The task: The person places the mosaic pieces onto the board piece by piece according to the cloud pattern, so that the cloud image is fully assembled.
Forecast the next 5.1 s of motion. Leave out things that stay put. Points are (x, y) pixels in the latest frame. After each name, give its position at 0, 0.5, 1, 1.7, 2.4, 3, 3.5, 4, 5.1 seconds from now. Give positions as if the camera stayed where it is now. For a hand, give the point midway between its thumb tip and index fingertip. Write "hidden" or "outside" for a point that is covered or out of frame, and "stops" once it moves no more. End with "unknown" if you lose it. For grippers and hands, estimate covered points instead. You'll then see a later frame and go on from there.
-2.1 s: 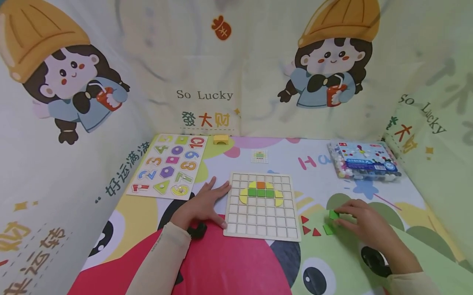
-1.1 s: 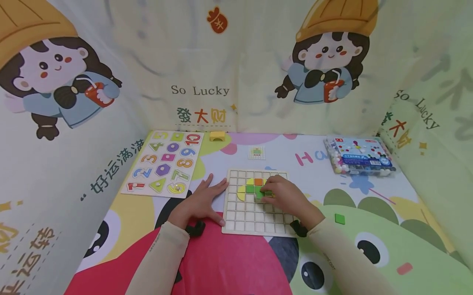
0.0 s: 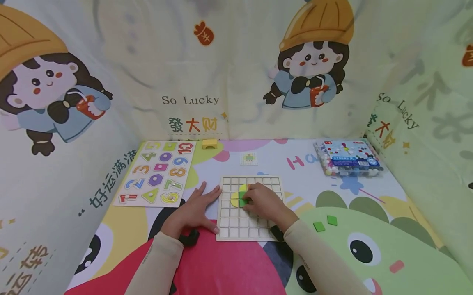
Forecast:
green square tile: (319, 227) (319, 227) (319, 227) (319, 227) (319, 227) (321, 227) (321, 221) (284, 208) (252, 203)
right hand: (243, 209) (243, 209) (270, 208) (318, 226) (323, 233) (324, 234) (323, 227) (287, 213) (254, 208)

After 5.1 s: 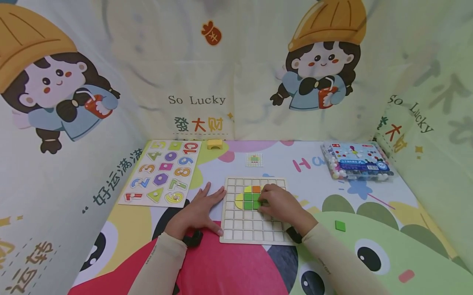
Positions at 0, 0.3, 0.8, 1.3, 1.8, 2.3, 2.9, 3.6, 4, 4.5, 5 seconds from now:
green square tile: (340, 226) (340, 226) (340, 226) (340, 226) (340, 226) (341, 224) (340, 224) (330, 215) (302, 202) (273, 202) (265, 206)
right hand: (258, 210) (258, 211) (281, 214) (322, 219) (340, 224) (341, 230) (340, 230) (330, 219) (302, 206) (272, 206) (266, 211)

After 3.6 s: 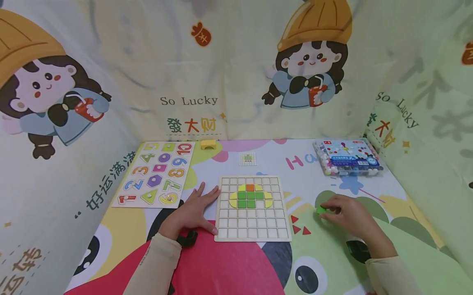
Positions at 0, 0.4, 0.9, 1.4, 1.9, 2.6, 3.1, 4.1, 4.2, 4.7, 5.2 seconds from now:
green square tile: (321, 211) (295, 198) (266, 200) (259, 204) stops
red triangle tile: (295, 219) (295, 219) (295, 219) (295, 219) (295, 219) (295, 219) (294, 219) (294, 219) (295, 219) (283, 211) (248, 214)
right hand: (322, 215) (294, 202) (265, 204) (259, 209) (260, 209) (289, 206) (292, 223) (291, 224) (291, 224) (279, 217) (244, 221)

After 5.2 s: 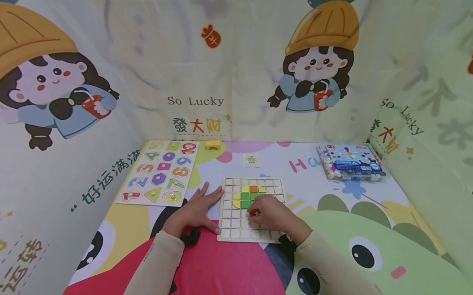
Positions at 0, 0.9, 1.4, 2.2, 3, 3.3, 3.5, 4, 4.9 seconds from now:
red triangle tile: (309, 234) (309, 234) (309, 234) (309, 234) (309, 233) (309, 232) (309, 232) (304, 223) (255, 214)
right hand: (248, 221) (239, 220) (242, 220) (305, 230) (307, 237) (306, 238) (307, 238) (304, 227) (253, 221)

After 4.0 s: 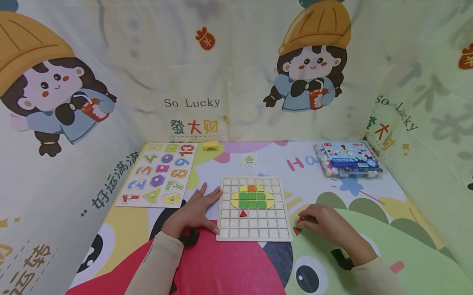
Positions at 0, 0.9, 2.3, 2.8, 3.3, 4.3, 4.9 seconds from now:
red triangle tile: (301, 220) (252, 213) stops
red triangle tile: (297, 231) (297, 231) (297, 231) (297, 231) (297, 230) (281, 209) (263, 213)
right hand: (300, 225) (250, 220) (293, 217) (295, 234) (295, 235) (279, 215) (261, 219)

